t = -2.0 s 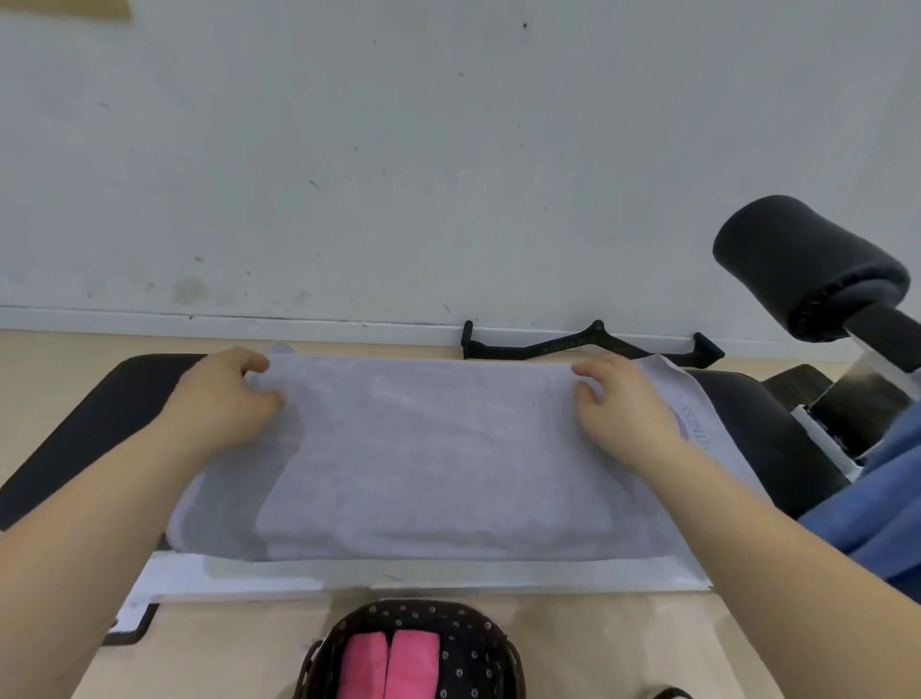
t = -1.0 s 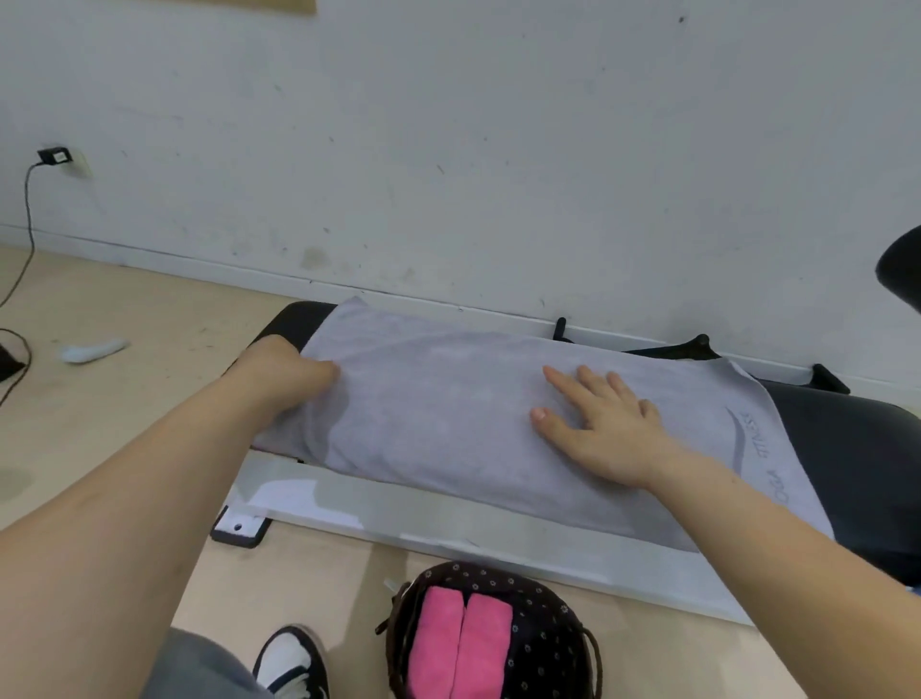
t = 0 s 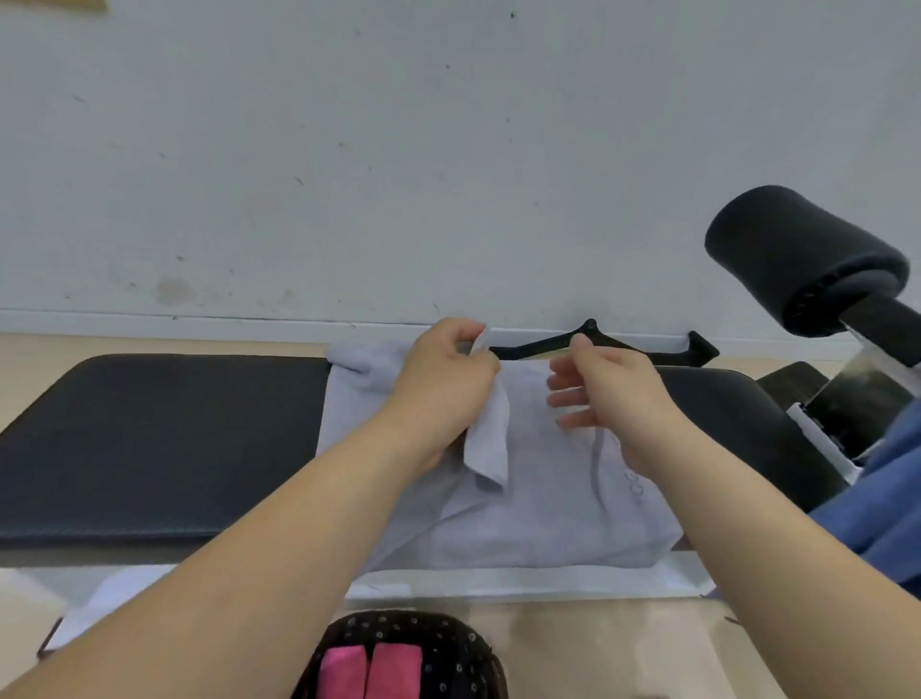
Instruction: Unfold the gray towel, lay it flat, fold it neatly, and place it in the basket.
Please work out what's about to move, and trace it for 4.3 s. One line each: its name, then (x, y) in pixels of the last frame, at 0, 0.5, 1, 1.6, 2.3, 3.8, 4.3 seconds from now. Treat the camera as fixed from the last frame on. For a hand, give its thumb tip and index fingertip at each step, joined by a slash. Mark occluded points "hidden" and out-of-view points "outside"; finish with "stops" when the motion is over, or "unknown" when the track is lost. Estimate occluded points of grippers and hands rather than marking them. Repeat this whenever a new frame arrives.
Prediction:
gray towel: (497, 468) (536, 481) (538, 483) (556, 488) (551, 487) (531, 462) (519, 490)
left hand: (487, 358)/(497, 335) (580, 373)/(611, 364) (568, 377)/(599, 375) (614, 354)/(615, 359) (592, 353)/(583, 333) (407, 408)/(399, 378) (381, 483)/(376, 486)
right hand: (578, 337)/(554, 369) (619, 425)/(620, 459) (638, 438)/(646, 466) (667, 467)/(668, 477) (691, 471)/(704, 469) (646, 440)/(677, 436) (645, 439)/(655, 447)

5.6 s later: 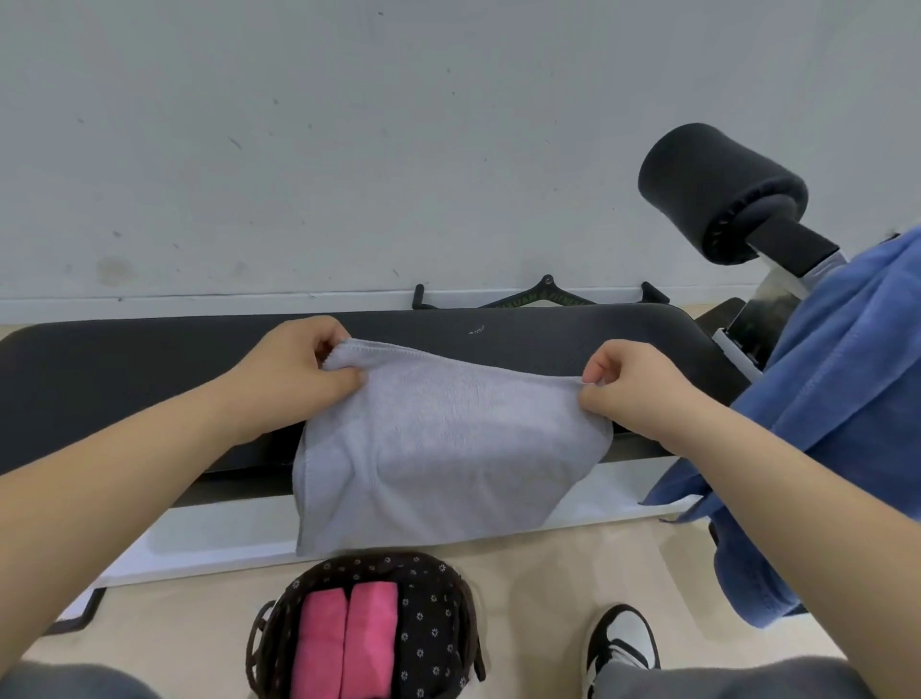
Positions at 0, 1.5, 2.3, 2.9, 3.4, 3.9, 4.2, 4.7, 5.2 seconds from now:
gray towel: (446, 447) (377, 401) (392, 403) (379, 398) (388, 374) (384, 424) (397, 422) (404, 401) (404, 395)
left hand: (358, 374)/(356, 368) (295, 423)/(272, 427) (274, 504)/(242, 490) (277, 452)/(262, 441) (292, 428)/(321, 430) (192, 461)/(203, 470) (203, 383)/(250, 376) (270, 342)/(283, 353) (300, 367)/(277, 339)
right hand: (588, 393)/(585, 386) (382, 415)/(387, 366) (385, 511)/(393, 388) (398, 459)/(393, 393) (423, 448)/(411, 443) (563, 449)/(556, 446) (559, 410)/(550, 405) (511, 344)/(529, 359) (508, 331)/(526, 317)

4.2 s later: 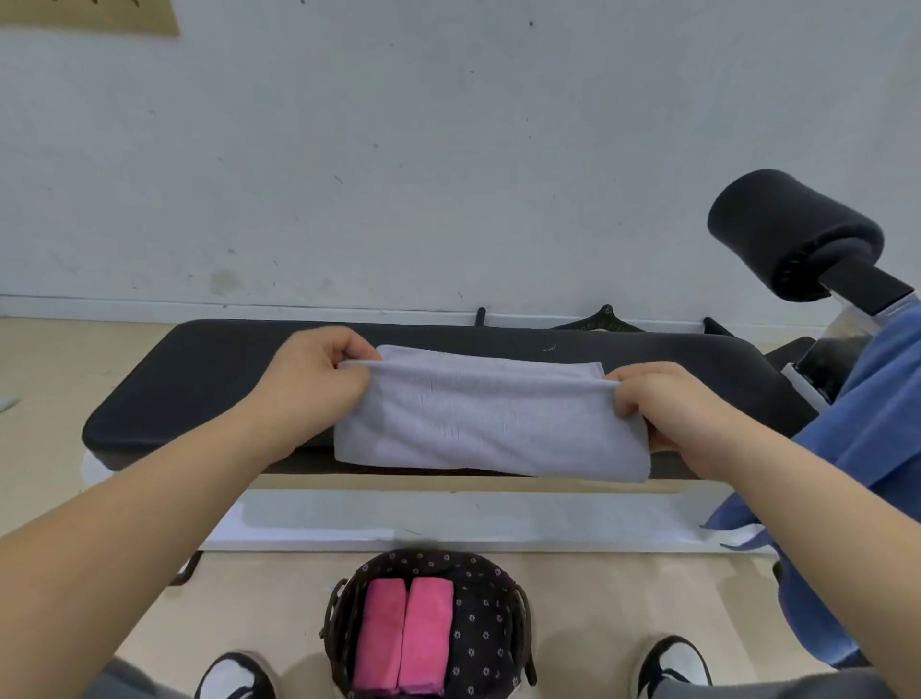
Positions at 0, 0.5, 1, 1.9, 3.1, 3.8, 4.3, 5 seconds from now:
gray towel: (492, 415) (488, 399) (487, 395) (476, 381) (487, 380) (522, 390) (522, 453) (454, 588)
left hand: (345, 370)/(379, 367) (381, 345)/(389, 355) (403, 367)/(383, 344) (436, 309)/(430, 308) (474, 353)/(454, 351) (525, 375)/(521, 355) (530, 433)/(535, 427) (459, 563)/(452, 554)
right hand: (633, 418)/(625, 412) (584, 361)/(602, 375) (581, 350)/(597, 339) (525, 386)/(537, 360) (504, 408)/(509, 359) (555, 379)/(547, 389) (546, 435)/(580, 454) (460, 621)/(461, 607)

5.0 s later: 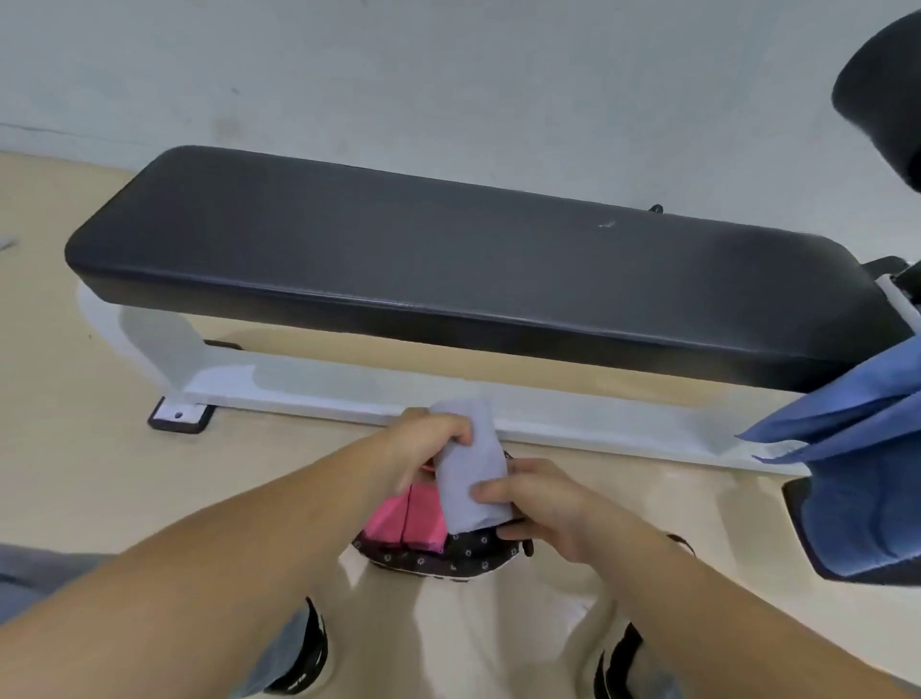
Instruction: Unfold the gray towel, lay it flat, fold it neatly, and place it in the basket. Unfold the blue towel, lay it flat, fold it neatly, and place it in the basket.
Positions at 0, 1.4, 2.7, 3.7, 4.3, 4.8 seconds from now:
gray towel: (469, 464) (479, 485) (485, 495) stops
blue towel: (856, 454) (856, 454) (913, 372) (899, 387) (866, 338) (698, 322)
left hand: (476, 441)/(467, 435) (484, 519)/(491, 500) outside outside outside outside
right hand: (472, 495)/(471, 483) (556, 526)/(552, 539) outside outside outside outside

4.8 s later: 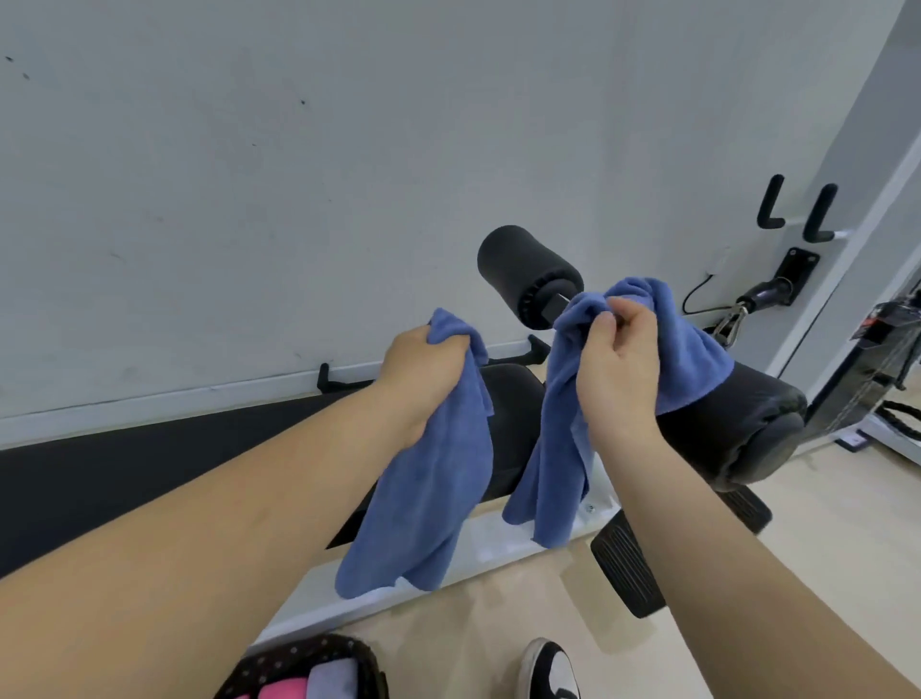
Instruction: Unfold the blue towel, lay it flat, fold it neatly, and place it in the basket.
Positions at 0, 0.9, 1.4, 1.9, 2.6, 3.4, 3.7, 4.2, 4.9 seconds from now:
blue towel: (424, 468) (357, 483) (258, 540) (237, 598) (254, 607) (240, 570) (267, 549) (213, 535) (241, 494)
left hand: (461, 348)/(477, 366) (348, 429)/(363, 428) (217, 557)/(184, 545) (195, 541)/(214, 509) (113, 567)/(96, 562) (66, 577)/(34, 588) outside/(0, 558) outside (88, 436)/(80, 401)
right hand: (609, 317)/(607, 304) (392, 405)/(347, 385) (289, 512)/(262, 497) (209, 543)/(221, 532) (310, 550)/(322, 535) (382, 425)/(389, 430) (422, 434)/(413, 427) (355, 401)/(348, 395) (347, 372)/(351, 353)

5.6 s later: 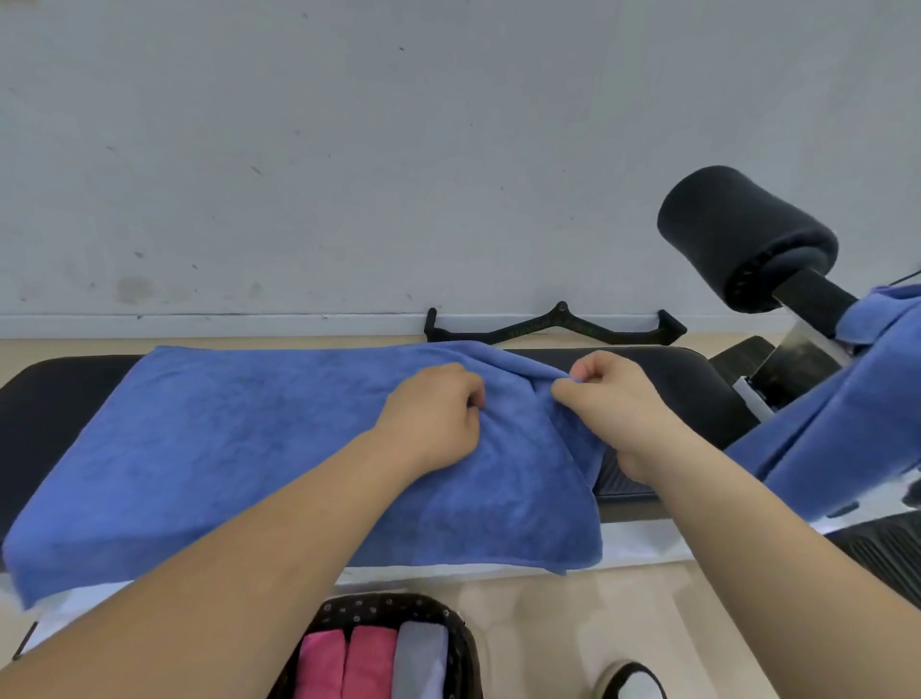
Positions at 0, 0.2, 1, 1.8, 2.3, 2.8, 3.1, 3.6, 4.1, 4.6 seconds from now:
blue towel: (317, 454) (317, 452) (316, 452) (431, 448) (412, 431) (454, 430) (473, 439) (407, 445) (373, 434) (355, 446)
left hand: (463, 403)/(473, 418) (473, 358)/(491, 328) (502, 387)/(505, 358) (570, 306)/(566, 282) (658, 378)/(612, 388) (653, 333)/(658, 351) (627, 317)/(630, 323) (379, 327)/(399, 329) (227, 333)/(233, 326) (237, 417)/(222, 420)
right hand: (562, 389)/(568, 385) (529, 401)/(536, 396) (550, 399)/(546, 357) (648, 402)/(644, 421) (656, 432)/(659, 447) (684, 452)/(695, 456) (677, 427)/(691, 434) (400, 435)/(426, 459) (210, 436)/(199, 478) (391, 405)/(401, 395)

